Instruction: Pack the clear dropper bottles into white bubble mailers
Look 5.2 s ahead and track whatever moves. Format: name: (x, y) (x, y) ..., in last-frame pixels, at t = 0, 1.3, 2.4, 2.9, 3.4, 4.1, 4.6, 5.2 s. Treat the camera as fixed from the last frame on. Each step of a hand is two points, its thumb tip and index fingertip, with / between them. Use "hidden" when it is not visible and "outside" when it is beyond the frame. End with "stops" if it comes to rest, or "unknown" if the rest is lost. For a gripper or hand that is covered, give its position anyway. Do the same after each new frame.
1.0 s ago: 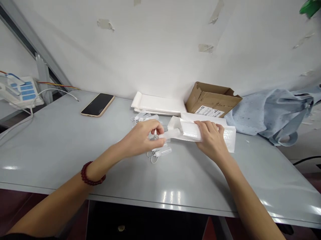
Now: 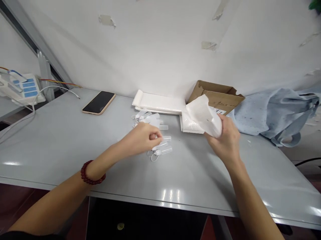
white bubble mailer: (206, 118) (186, 144) (184, 135) (187, 144) (193, 145) (225, 160) (219, 148) (220, 149)
left hand: (160, 140)/(160, 145) (163, 137)/(162, 148) (166, 135)/(159, 145) (165, 140)/(159, 150) (164, 141)/(174, 143) (188, 153)/(189, 159) (187, 144)/(186, 148) (187, 148)/(186, 151)
right hand: (205, 131)/(210, 116) (187, 151)/(177, 134) (183, 149)/(184, 123) (183, 149)/(172, 133) (180, 148)/(173, 141) (190, 135)/(191, 138) (200, 136)/(201, 142) (194, 130)/(196, 131)

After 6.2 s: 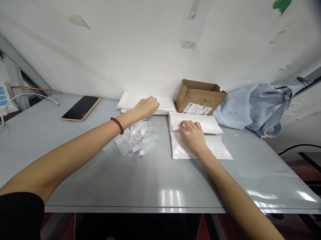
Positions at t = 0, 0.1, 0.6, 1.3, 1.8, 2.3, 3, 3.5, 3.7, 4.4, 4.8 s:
white bubble mailer: (146, 102) (146, 102) (150, 92) (166, 117) (169, 131) (171, 143) (187, 132) (186, 135) (183, 136) (182, 134) (189, 129)
clear dropper bottle: hidden hidden hidden hidden hidden (137, 119) (137, 119) (140, 121) (148, 133) hidden hidden
left hand: (155, 108)/(154, 111) (156, 107)/(154, 110) (154, 96)/(157, 100) (128, 110)/(123, 94) (151, 133)/(152, 124) (150, 151)/(155, 148) (139, 126)/(139, 128) (136, 128)/(134, 128) (142, 138)/(141, 139) (145, 135)/(151, 134) (139, 154)/(126, 161)
right hand: (185, 128)/(180, 128) (186, 128)/(181, 128) (177, 128)/(182, 121) (191, 128)/(184, 129) (183, 134)/(176, 134) (163, 153)/(162, 128) (187, 136)/(181, 121) (183, 138)/(176, 124) (181, 141)/(174, 124) (177, 141)/(176, 122) (184, 134)/(187, 116)

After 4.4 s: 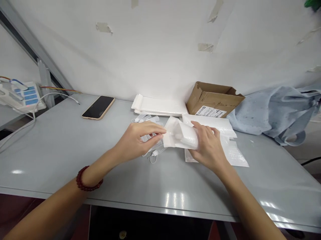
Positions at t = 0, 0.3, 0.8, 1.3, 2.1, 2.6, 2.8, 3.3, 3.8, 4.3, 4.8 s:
white bubble mailer: (198, 137) (206, 132) (203, 136) (193, 144) (192, 147) (204, 135) (200, 138) (194, 144) (189, 151) (189, 152) (192, 145)
clear dropper bottle: (160, 150) (161, 149) (167, 141) (160, 144) hidden hidden hidden hidden hidden hidden hidden
clear dropper bottle: hidden hidden (157, 152) (157, 152) (162, 157) (164, 160) (165, 161) (166, 154) hidden hidden hidden
left hand: (162, 136)/(169, 136) (153, 154)/(142, 160) (154, 150)/(151, 154) (146, 150)/(141, 154) (165, 151)/(169, 162) unknown
right hand: (191, 144)/(190, 124) (198, 137)/(203, 118) (195, 140)/(195, 122) (191, 150)/(183, 129) (186, 152)/(178, 133) (198, 140)/(197, 120) (195, 144)/(191, 124) (192, 151)/(184, 129) (185, 157)/(173, 135) (181, 158)/(171, 137) (188, 153)/(181, 130)

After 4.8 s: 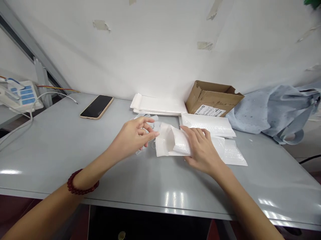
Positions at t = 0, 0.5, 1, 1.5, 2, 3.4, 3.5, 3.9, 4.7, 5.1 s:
white bubble mailer: (191, 144) (186, 145) (195, 147) (200, 145) (229, 134) (225, 148) stops
white bubble mailer: (158, 104) (158, 104) (158, 104) (158, 104) (158, 104) (158, 104) (158, 104) (158, 104) (160, 103) (173, 122)
left hand: (161, 137)/(160, 129) (158, 138)/(151, 145) (166, 140)/(163, 148) (161, 141)/(172, 139) (199, 135)/(191, 141) (158, 110)/(158, 112) (158, 110)/(157, 114) (156, 108)/(157, 111) (152, 100)/(151, 103) (170, 133)/(171, 136)
right hand: (187, 152)/(180, 129) (179, 152)/(173, 133) (178, 147)/(170, 138) (188, 142)/(180, 137) (213, 127)/(218, 121) (201, 133)/(207, 134) (199, 133)/(206, 134) (196, 133)/(202, 133) (197, 131)/(202, 128) (193, 135)/(186, 128)

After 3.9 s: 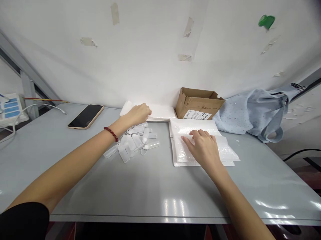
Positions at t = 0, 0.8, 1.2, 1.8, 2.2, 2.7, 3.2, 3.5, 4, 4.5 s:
white bubble mailer: (149, 111) (149, 110) (160, 128) (174, 128) (173, 137) (174, 150) (189, 138) (188, 139) (188, 140) (186, 142)
clear dropper bottle: hidden hidden hidden hidden hidden hidden hidden hidden (147, 137) (154, 139)
left hand: (145, 114)/(147, 117) (140, 108)/(139, 110) (155, 139)/(157, 142) (137, 125)/(141, 124) (147, 143)/(151, 138) (150, 155)/(146, 154) (139, 135)/(138, 137) (146, 143)/(140, 140) (141, 138)/(139, 145) (145, 139)/(143, 145)
right hand: (184, 137)/(190, 137) (184, 135)/(189, 132) (179, 140)/(171, 134) (186, 138)/(178, 134) (177, 146)/(167, 137) (171, 156)/(162, 136) (187, 139)/(181, 127) (188, 142)/(180, 129) (187, 142)/(179, 129) (183, 145)/(177, 130)

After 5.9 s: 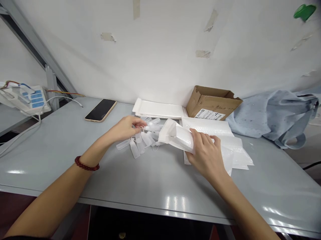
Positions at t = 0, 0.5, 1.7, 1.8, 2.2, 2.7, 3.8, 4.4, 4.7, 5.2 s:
white bubble mailer: (197, 143) (197, 143) (196, 143) (195, 143) (192, 148) (194, 150) (200, 144) (196, 146) (196, 149) (195, 149)
clear dropper bottle: hidden hidden hidden hidden hidden hidden (148, 117) (161, 135) hidden hidden
left hand: (142, 129)/(147, 127) (149, 131)/(148, 131) (153, 131)/(156, 129) (154, 133)/(157, 132) (164, 142)/(167, 147) (163, 142)/(168, 151) (152, 124)/(149, 117) (160, 134)/(160, 130) (165, 142)/(172, 142) (164, 144)/(169, 149)
right hand: (193, 145)/(190, 131) (194, 146)/(190, 131) (193, 147)/(190, 131) (193, 148)/(189, 132) (189, 151)/(183, 134) (189, 152)/(183, 134) (195, 146)/(193, 130) (194, 150)/(188, 133) (191, 151)/(186, 134) (190, 152)/(185, 135)

